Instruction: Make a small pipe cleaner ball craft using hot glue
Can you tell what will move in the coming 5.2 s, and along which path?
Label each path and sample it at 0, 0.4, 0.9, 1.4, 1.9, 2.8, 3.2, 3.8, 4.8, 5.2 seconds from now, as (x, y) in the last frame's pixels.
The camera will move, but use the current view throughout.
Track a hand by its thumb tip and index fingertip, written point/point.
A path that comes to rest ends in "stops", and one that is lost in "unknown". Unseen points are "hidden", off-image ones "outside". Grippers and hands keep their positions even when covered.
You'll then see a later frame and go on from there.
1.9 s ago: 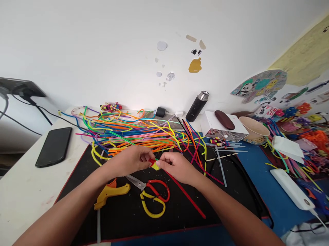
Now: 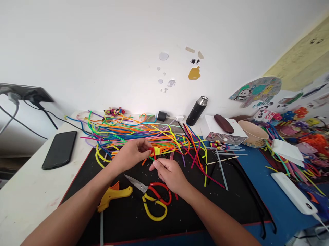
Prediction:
yellow and red pipe cleaner ball: (156, 151) (159, 151) (160, 152) (161, 157) (161, 160) (162, 160) (165, 158) (166, 158) (158, 166) (157, 160)
left hand: (153, 152)/(152, 151) (157, 152)/(154, 149) (158, 152)/(155, 150) (158, 158)/(157, 154) (159, 160)/(157, 158) (160, 157)/(157, 160) (163, 156)/(158, 163) (149, 140)/(142, 142) (159, 167)/(168, 166) (158, 163)/(163, 158)
right hand: (153, 160)/(151, 172) (153, 161)/(149, 173) (155, 159)/(150, 170) (156, 162)/(154, 167) (156, 165)/(157, 160) (159, 165)/(159, 160) (163, 162)/(163, 159) (166, 162)/(165, 165) (162, 165)/(166, 172) (162, 161)/(156, 172)

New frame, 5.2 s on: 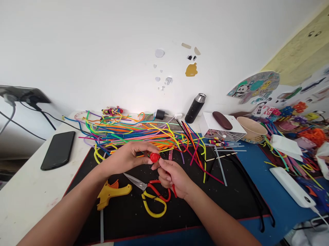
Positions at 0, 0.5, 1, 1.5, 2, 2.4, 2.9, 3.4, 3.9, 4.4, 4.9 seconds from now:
yellow and red pipe cleaner ball: (154, 157) (151, 150) (152, 149) (152, 149) (152, 153) (155, 158) (158, 161) (159, 158) (157, 148) stops
left hand: (156, 161)/(160, 156) (155, 150)/(154, 149) (155, 153)/(155, 148) (155, 152)/(153, 147) (153, 155)/(155, 152) (152, 160)/(158, 159) (155, 164)/(157, 159) (159, 160)/(154, 155) (160, 150)/(159, 143) (162, 151)/(161, 143) (162, 152)/(160, 147)
right hand: (160, 158)/(155, 170) (162, 157)/(157, 167) (163, 157)/(159, 167) (161, 157)/(157, 167) (158, 158)/(156, 168) (160, 154)/(160, 166) (162, 151)/(165, 161) (161, 149)/(165, 159) (161, 146)/(160, 156) (161, 149)/(160, 157) (161, 150)/(160, 158)

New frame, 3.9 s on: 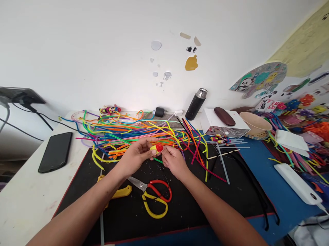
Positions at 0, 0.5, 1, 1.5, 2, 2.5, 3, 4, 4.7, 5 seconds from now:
left hand: (160, 150)/(158, 143) (161, 151)/(161, 143) (161, 152)/(160, 146) (163, 152)/(163, 148) (163, 152)/(161, 149) (163, 151)/(161, 149) (157, 144)/(154, 143) (161, 148)/(158, 146) (161, 150)/(158, 146) (161, 150)/(156, 148)
right hand: (160, 146)/(160, 156) (161, 148)/(160, 157) (161, 150)/(160, 158) (163, 149)/(164, 157) (162, 150)/(163, 158) (161, 150)/(162, 159) (154, 143)/(156, 153) (160, 146)/(162, 155) stops

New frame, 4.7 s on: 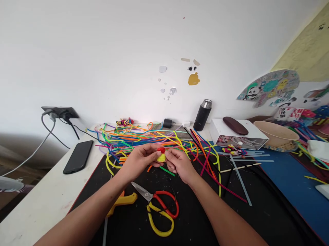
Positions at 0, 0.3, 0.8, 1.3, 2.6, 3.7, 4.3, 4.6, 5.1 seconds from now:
yellow and red pipe cleaner ball: (161, 154) (160, 157) (160, 153) (158, 151) (157, 151) (140, 136) (139, 139) (139, 139) (136, 138)
left hand: (165, 152)/(163, 151) (165, 154)/(161, 153) (166, 157)/(166, 150) (163, 153)/(161, 148) (160, 152)/(159, 147) (139, 135)/(143, 131) (139, 139)/(145, 135) (139, 140)/(146, 133) (136, 139)/(144, 132)
right hand: (165, 151)/(167, 160) (163, 152)/(166, 162) (164, 151)/(165, 161) (163, 152)/(162, 160) (168, 149)/(162, 151) (152, 197)/(152, 192) (153, 211)/(151, 195) (154, 209)/(154, 193) (155, 210)/(155, 199)

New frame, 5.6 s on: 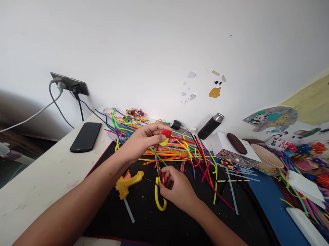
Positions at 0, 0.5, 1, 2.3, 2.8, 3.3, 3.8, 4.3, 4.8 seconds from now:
yellow and red pipe cleaner ball: (166, 137) (166, 137) (156, 126) (169, 146) (172, 158) (174, 161) (175, 160) (176, 179) (174, 163)
scissors with red and yellow handles: (160, 181) (181, 154) (182, 164) (188, 162) (192, 166) (192, 167) (189, 168) (187, 167) (183, 168)
left hand: (168, 138)/(172, 132) (169, 137)/(171, 132) (159, 125)/(159, 122) (174, 146)/(176, 142) (179, 159)/(183, 158) (179, 162)/(184, 155) (177, 168)/(179, 155) (179, 184)/(183, 171) (177, 169)/(178, 161)
right hand: (160, 187)/(159, 176) (179, 152)/(181, 150) (183, 155)/(172, 158) (186, 157)/(177, 157) (187, 155)/(183, 172) (184, 155)/(184, 169) (181, 158)/(181, 171) (178, 158)/(177, 166) (174, 160)/(173, 165)

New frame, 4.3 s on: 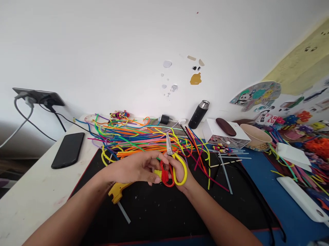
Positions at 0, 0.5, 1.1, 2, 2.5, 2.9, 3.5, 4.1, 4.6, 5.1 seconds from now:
yellow and red pipe cleaner ball: (162, 176) (159, 160) (155, 148) (154, 142) (151, 138) (155, 142) (157, 144) (159, 146) (154, 144) (153, 145)
scissors with red and yellow handles: (172, 162) (169, 164) (168, 167) (172, 161) (169, 152) (169, 148) (168, 152) stops
left hand: (162, 181)/(168, 166) (159, 167)/(161, 157) (158, 152)/(158, 146) (155, 143)/(156, 138) (150, 138)/(151, 133) (156, 144)/(156, 138) (159, 143)/(160, 138) (161, 148)/(162, 139) (159, 146)/(159, 139) (157, 146)/(157, 140)
right hand: (164, 154)/(165, 161) (160, 157)/(162, 161) (160, 160)/(161, 164) (164, 152)/(165, 157) (163, 143)/(161, 146) (163, 140)/(162, 143) (160, 146)/(162, 148) (161, 145)/(163, 149) (159, 148)/(161, 149) (161, 148)/(162, 149)

